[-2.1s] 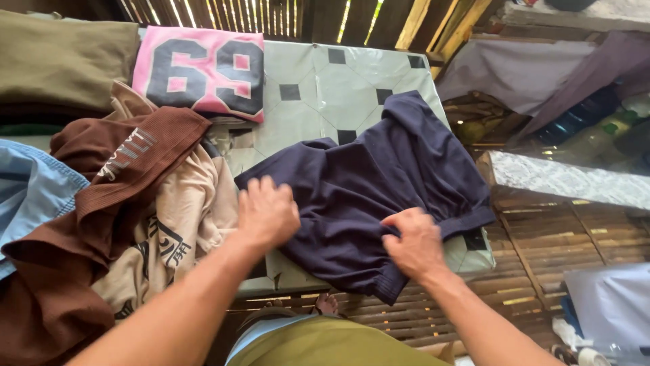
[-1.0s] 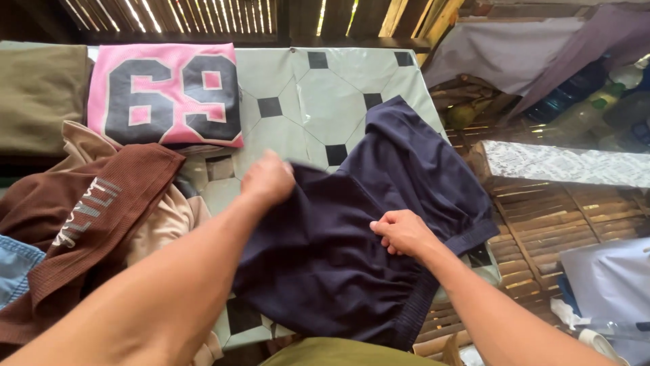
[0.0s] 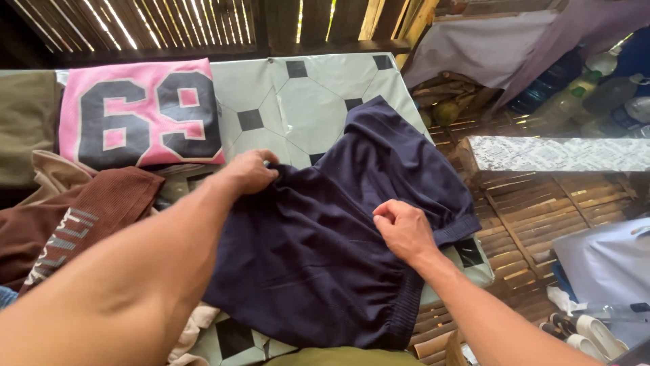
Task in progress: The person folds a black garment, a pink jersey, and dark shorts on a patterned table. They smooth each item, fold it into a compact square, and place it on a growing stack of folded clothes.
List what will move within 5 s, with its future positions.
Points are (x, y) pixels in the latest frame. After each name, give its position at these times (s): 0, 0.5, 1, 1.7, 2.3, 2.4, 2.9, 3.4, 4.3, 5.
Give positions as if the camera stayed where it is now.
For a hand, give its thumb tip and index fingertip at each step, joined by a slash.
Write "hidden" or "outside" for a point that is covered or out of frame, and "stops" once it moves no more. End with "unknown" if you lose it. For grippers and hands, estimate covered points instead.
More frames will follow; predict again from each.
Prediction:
dark navy shorts: (345, 219) (343, 215) (343, 219) (327, 231) (354, 232) (360, 224) (373, 219) (371, 219) (377, 202) (379, 194)
left hand: (277, 172)/(276, 160) (250, 149)/(246, 132) (291, 248)/(268, 210) (288, 277)/(272, 237) (322, 174)/(308, 152) (325, 166)/(313, 150) (345, 188)/(353, 184) (334, 174)/(327, 181) (335, 167)/(318, 138) (410, 234)/(379, 183)
right hand: (376, 217)/(377, 215) (378, 228)/(379, 220) (368, 257)/(389, 228) (350, 288)/(364, 258) (411, 192)/(414, 180) (415, 186)/(416, 171) (396, 125)/(401, 115) (382, 116)/(384, 109) (398, 152)/(403, 131) (431, 185)/(431, 157)

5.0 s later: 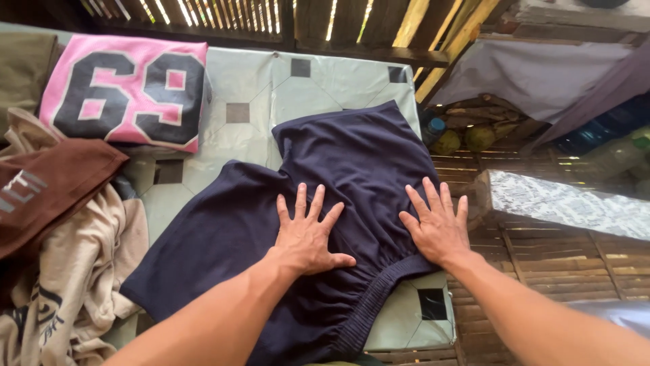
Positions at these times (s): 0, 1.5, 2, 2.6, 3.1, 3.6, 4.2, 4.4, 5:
dark navy shorts: (330, 213) (285, 232) (276, 245) (278, 237) (289, 228) (300, 214) (327, 193) (314, 212) (293, 226)
left hand: (355, 264)/(339, 202) (190, 253)/(182, 217) (216, 355)/(216, 335) (237, 335)/(226, 314) (182, 280)/(195, 273) (197, 231)/(206, 199) (251, 193)/(267, 181) (226, 221)/(243, 207) (228, 152)/(230, 144)
right hand: (402, 216)/(410, 186) outside/(283, 328) outside/(295, 363) (319, 343)/(314, 334) (307, 340)/(323, 313) (353, 297)/(357, 285) (371, 235)/(372, 234) (370, 260)/(368, 253) (416, 265)/(404, 251)

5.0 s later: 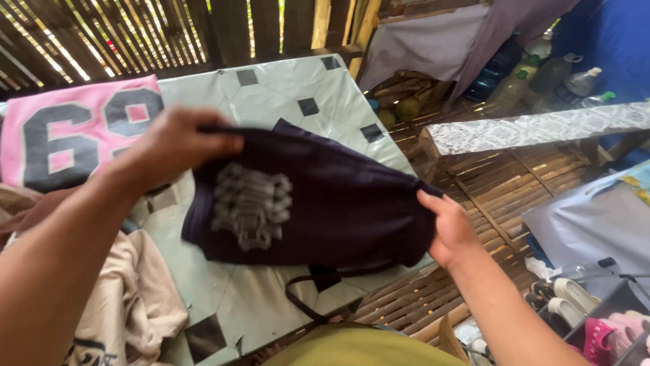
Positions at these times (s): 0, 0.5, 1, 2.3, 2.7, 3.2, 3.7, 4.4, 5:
dark navy shorts: (310, 198) (327, 192) (329, 198) (315, 187) (311, 188) (307, 191) (305, 191) (309, 186) (311, 187)
left hand: (235, 144)/(232, 139) (281, 113)/(283, 112) (282, 123)/(279, 122) (202, 218)/(196, 223) (207, 217)/(197, 210) (184, 222)/(180, 213) (231, 220)/(226, 222) (205, 216)/(196, 222) (194, 218)/(194, 194)
right hand: (423, 191)/(409, 186) (411, 195)/(409, 192) (419, 183)/(415, 192) (307, 255)/(312, 237) (299, 248)/(303, 233) (266, 258)/(251, 221) (268, 255)/(254, 227) (252, 234)/(226, 221) (277, 180)/(269, 171)

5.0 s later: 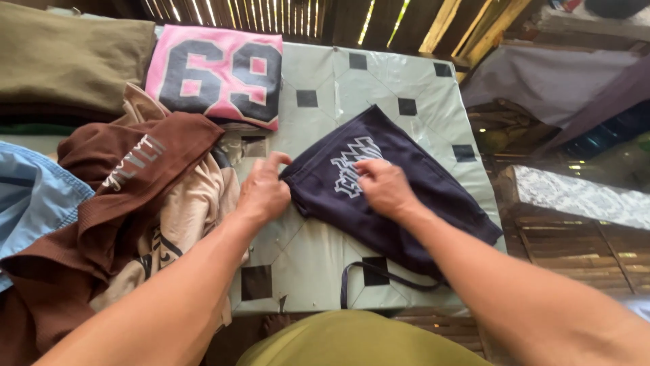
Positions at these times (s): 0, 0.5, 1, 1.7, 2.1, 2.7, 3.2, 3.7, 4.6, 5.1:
dark navy shorts: (391, 193) (395, 195) (396, 194) (391, 183) (388, 179) (384, 181) (390, 184) (378, 189) (389, 191) (393, 194)
left hand: (281, 182)/(287, 161) (293, 183)/(283, 180) (288, 168)/(279, 172) (275, 169)/(282, 165) (285, 164)/(289, 150) (269, 162)/(260, 153) (289, 166)/(262, 152) (272, 175)/(258, 168) (328, 173)/(330, 155) (291, 198)/(277, 193)
right hand: (362, 175)/(357, 165) (379, 113)/(387, 100) (390, 108)/(391, 109) (303, 201)/(307, 177) (325, 174)/(324, 177) (306, 218)/(301, 176) (344, 217)/(351, 185) (414, 230)/(414, 221) (415, 215)/(424, 191) (429, 225)/(429, 211)

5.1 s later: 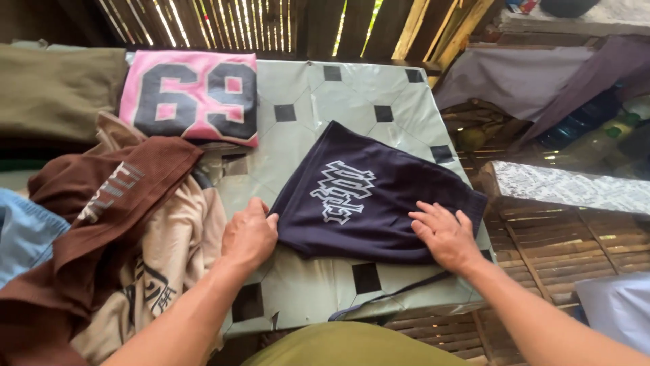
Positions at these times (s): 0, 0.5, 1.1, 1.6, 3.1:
dark navy shorts: (376, 201) (380, 205) (383, 204) (383, 196) (394, 197)
left hand: (276, 214)/(262, 210) (281, 222)/(278, 226) (289, 237)/(306, 197) (299, 212)/(301, 201) (307, 196)/(300, 167)
right hand: (414, 228)/(413, 214) (298, 273)/(304, 243) (316, 233)/(319, 241) (339, 251)/(350, 237) (334, 206)/(343, 208)

